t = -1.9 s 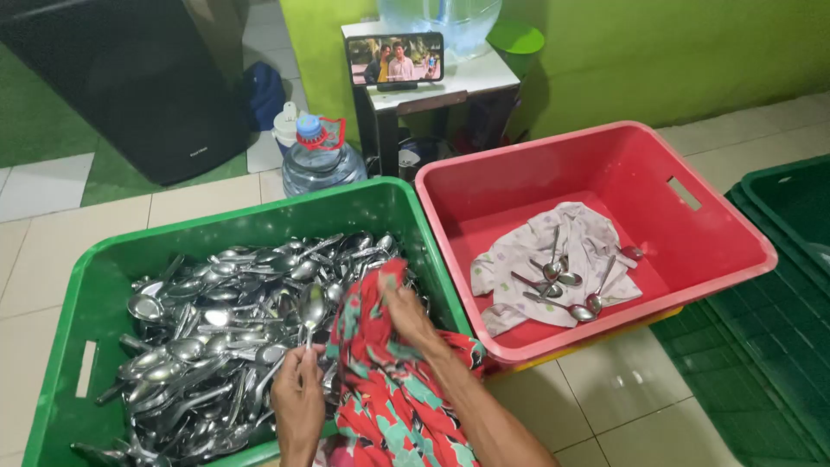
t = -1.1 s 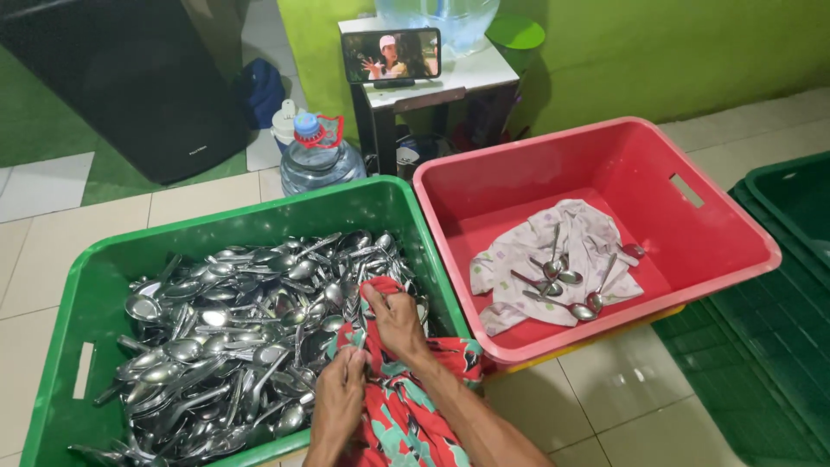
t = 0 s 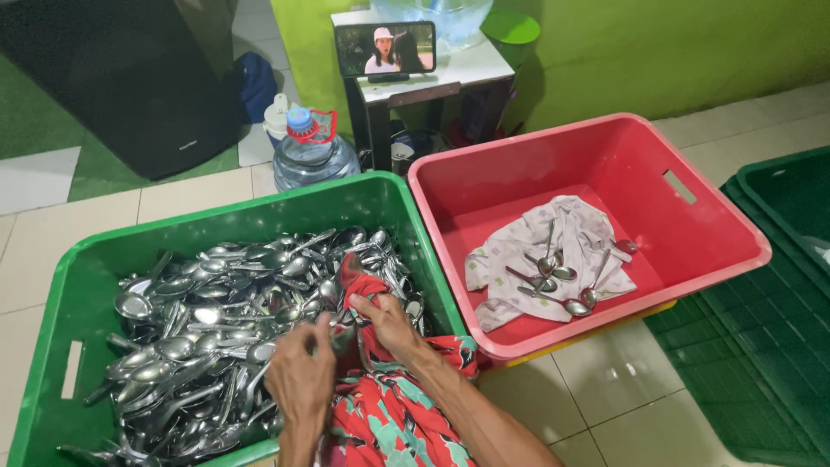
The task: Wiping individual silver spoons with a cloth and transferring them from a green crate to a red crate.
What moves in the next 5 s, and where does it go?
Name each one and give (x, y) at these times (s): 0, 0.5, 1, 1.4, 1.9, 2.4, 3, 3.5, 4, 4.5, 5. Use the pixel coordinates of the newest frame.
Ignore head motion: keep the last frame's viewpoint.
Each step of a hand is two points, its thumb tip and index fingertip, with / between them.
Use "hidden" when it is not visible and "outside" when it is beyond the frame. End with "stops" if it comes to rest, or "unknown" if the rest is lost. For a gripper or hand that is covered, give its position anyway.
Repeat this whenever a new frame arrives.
red floral cloth: (392, 389) (388, 402) (388, 394) (392, 395) (388, 391) (390, 399) stops
silver spoon: (345, 324) (320, 315) (334, 310) (353, 311) (338, 307) (352, 332) (342, 322) (308, 325) (305, 304) (352, 319) (332, 328)
left hand: (327, 321)/(326, 347) (302, 289)/(307, 265) (312, 290)/(330, 283) (357, 316)/(344, 277) (338, 302)/(341, 280) (359, 297)/(353, 275) (329, 280)/(345, 278) (274, 293)/(290, 287) (283, 279)/(289, 291) (340, 320)/(349, 331) (333, 349)/(336, 338)
right hand: (355, 300)/(359, 316) (327, 331)/(334, 348) (350, 304)/(355, 326) (364, 301)/(357, 300) (373, 291)/(372, 308) (359, 312)/(354, 316) (338, 331)/(342, 330) (326, 342)/(338, 356) (335, 326)/(337, 340) (355, 303)/(356, 299) (339, 319)/(330, 310)

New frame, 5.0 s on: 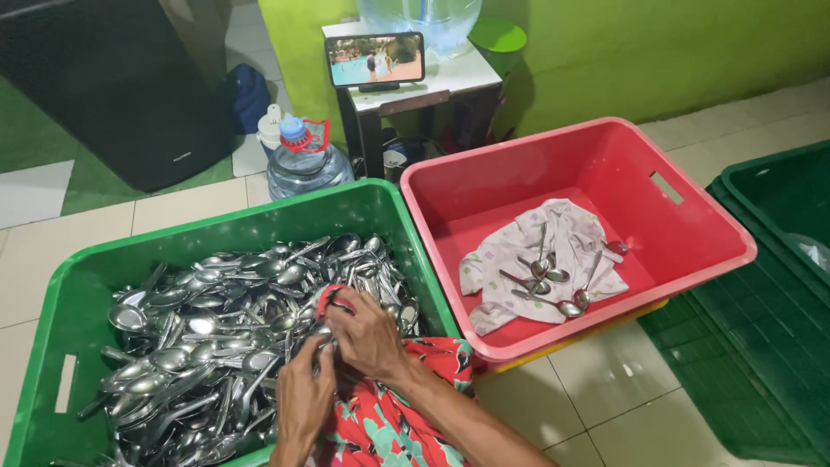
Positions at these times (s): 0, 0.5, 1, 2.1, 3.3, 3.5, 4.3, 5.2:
silver spoon: (326, 332) (339, 321) (318, 336) (401, 248) (545, 263) stops
silver spoon: hidden hidden hidden hidden hidden hidden (270, 316) (340, 304)
left hand: (327, 352)/(330, 341) (358, 350)/(341, 317) (278, 300)/(287, 288) (317, 266)/(318, 251) (275, 355)/(267, 337) (257, 346)/(257, 342) (244, 300)/(244, 297) (324, 312)/(346, 312)
right hand: (332, 323)/(323, 314) (338, 319)/(332, 317) (321, 345)/(337, 351) (339, 365)/(330, 349) (337, 349)/(336, 339) (338, 349)/(336, 339) (336, 325)/(333, 321) (363, 293)/(371, 302)

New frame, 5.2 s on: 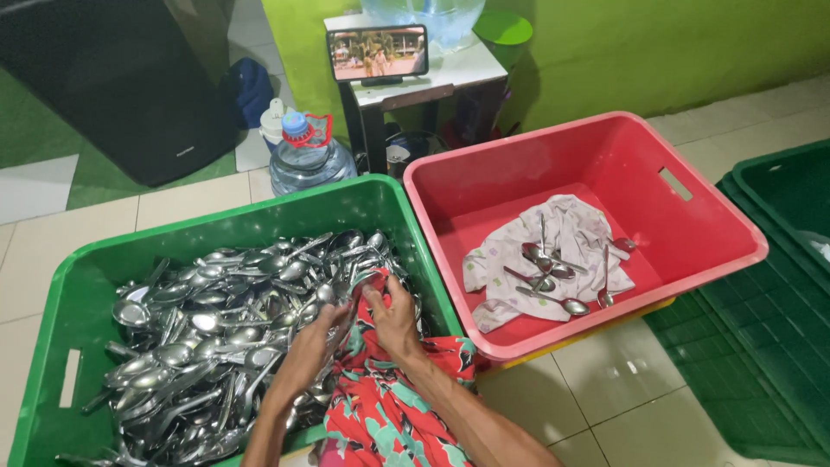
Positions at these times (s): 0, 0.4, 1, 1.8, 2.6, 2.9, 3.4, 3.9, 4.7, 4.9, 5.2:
red floral cloth: (386, 393) (385, 392) (385, 392) (391, 408) (392, 412) (382, 401) (387, 402) (387, 389) stops
silver spoon: (342, 301) (349, 324) (351, 326) (331, 325) (334, 338) (334, 343) (327, 335) (318, 325) (353, 311) (353, 299) (351, 296)
left hand: (327, 309)/(349, 309) (356, 345)/(350, 356) (312, 332)/(323, 318) (326, 341)/(335, 339) (326, 361)/(339, 366) (307, 354)/(316, 349) (324, 357)/(336, 360) (313, 360)/(315, 348) (346, 337)/(345, 346) (342, 360)/(331, 336) (365, 378)/(346, 361)
right hand: (366, 290)/(374, 299) (367, 293)/(360, 288) (370, 292)/(370, 294) (335, 320)/(334, 313) (337, 309)/(341, 312) (358, 291)/(351, 269) (338, 297)/(330, 291) (365, 285)/(355, 275) (354, 300)/(348, 302) (361, 292)/(356, 291) (358, 289)/(351, 299)

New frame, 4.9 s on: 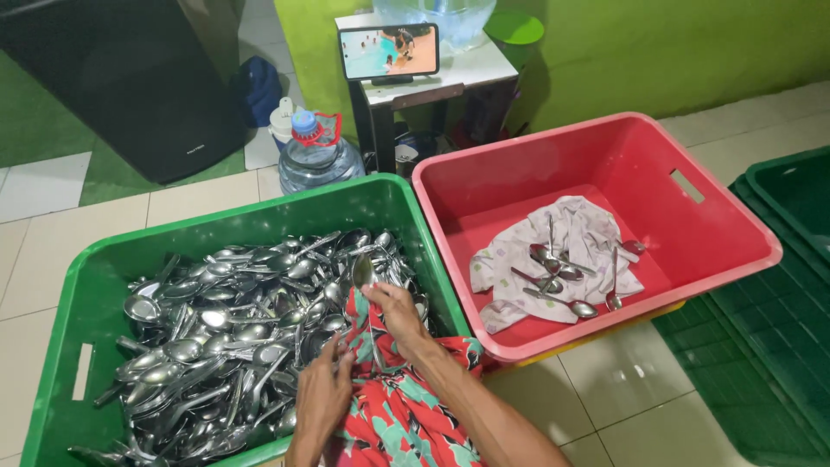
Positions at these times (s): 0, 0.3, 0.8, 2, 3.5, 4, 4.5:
red floral cloth: (393, 392) (395, 391) (392, 391) (393, 391) (390, 412) stops
silver spoon: (359, 298) (357, 295) (359, 295) (363, 292) (304, 327) (285, 328) (256, 311)
left hand: (348, 358)/(337, 335) (370, 377)/(352, 359) (361, 370)/(355, 386) (354, 345)/(359, 347) (282, 297)/(292, 293) (244, 295)/(253, 289) (277, 322)/(291, 312)
right hand: (367, 291)/(362, 290) (363, 289)/(357, 298) (364, 288)/(358, 290) (373, 284)/(364, 288) (322, 340)/(320, 340) (330, 353)/(331, 352) (356, 340)/(339, 316)

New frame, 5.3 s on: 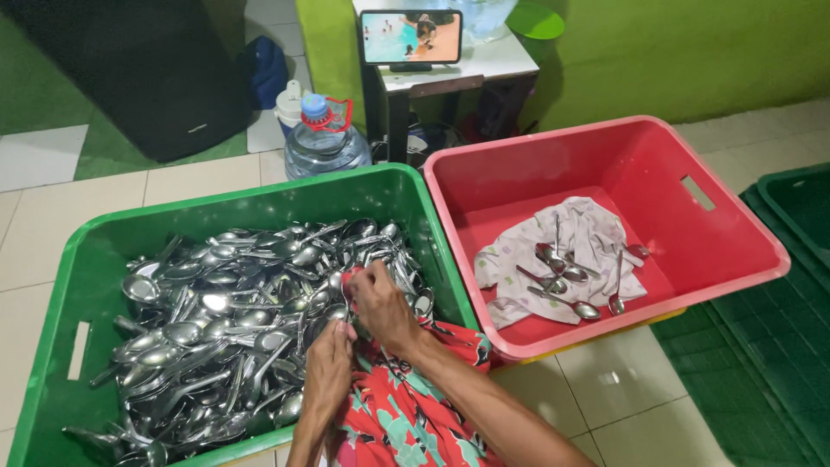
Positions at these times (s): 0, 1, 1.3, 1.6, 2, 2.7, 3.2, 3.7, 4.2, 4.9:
red floral cloth: (399, 400) (400, 392) (397, 390) (396, 390) (394, 388) (397, 375) (403, 377) (397, 383) (398, 398) (396, 402)
silver spoon: (348, 311) (352, 316) (340, 318) (340, 322) (333, 322) (325, 304) (360, 305) (364, 305) (304, 314) (309, 298)
left hand: (342, 326)/(355, 344) (343, 337)/(354, 345) (330, 341)/(336, 342) (334, 349)/(336, 345) (323, 351)/(320, 350) (329, 336)/(342, 330) (366, 328)/(370, 339) (328, 299)/(334, 326) (260, 264)/(283, 258) (277, 260)/(288, 265)
right hand: (358, 288)/(355, 286) (361, 283)/(351, 278) (350, 290)/(341, 279) (356, 282)/(349, 281) (354, 293)/(346, 286) (379, 270)/(378, 263) (367, 277)/(360, 279) (362, 291)/(360, 294) (346, 315)/(349, 322) (334, 319)/(333, 319)

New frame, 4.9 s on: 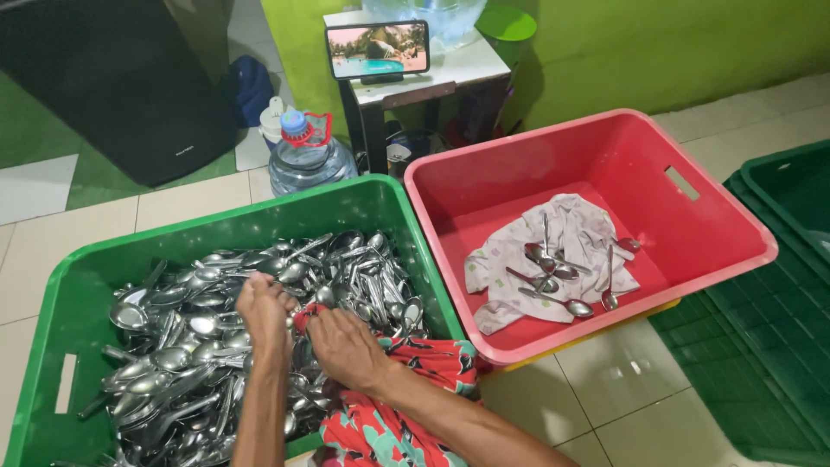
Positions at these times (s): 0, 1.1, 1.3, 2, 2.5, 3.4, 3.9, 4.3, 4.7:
red floral cloth: (384, 413) (383, 407) (382, 402) (383, 391) (388, 401) (381, 412) (381, 414) (383, 410) (386, 407)
silver spoon: (293, 311) (317, 315) (327, 336) (326, 329) (339, 316) (305, 301) (278, 317) (282, 300) (318, 307)
left hand: (260, 275)/(271, 279) (308, 322)/(320, 323) (318, 347)/(328, 343) (324, 350)/(332, 340) (340, 325)/(350, 331) (282, 279)/(295, 289) (240, 283)/(257, 303) (286, 298)/(294, 285) (307, 323)/(322, 327)
right hand: (318, 332)/(317, 331) (324, 313)/(311, 284) (336, 294)/(327, 286) (358, 280)/(355, 265) (337, 307)/(333, 314) (315, 330)/(314, 321) (316, 342)/(318, 337) (323, 334)/(324, 337) (329, 310)/(326, 302)

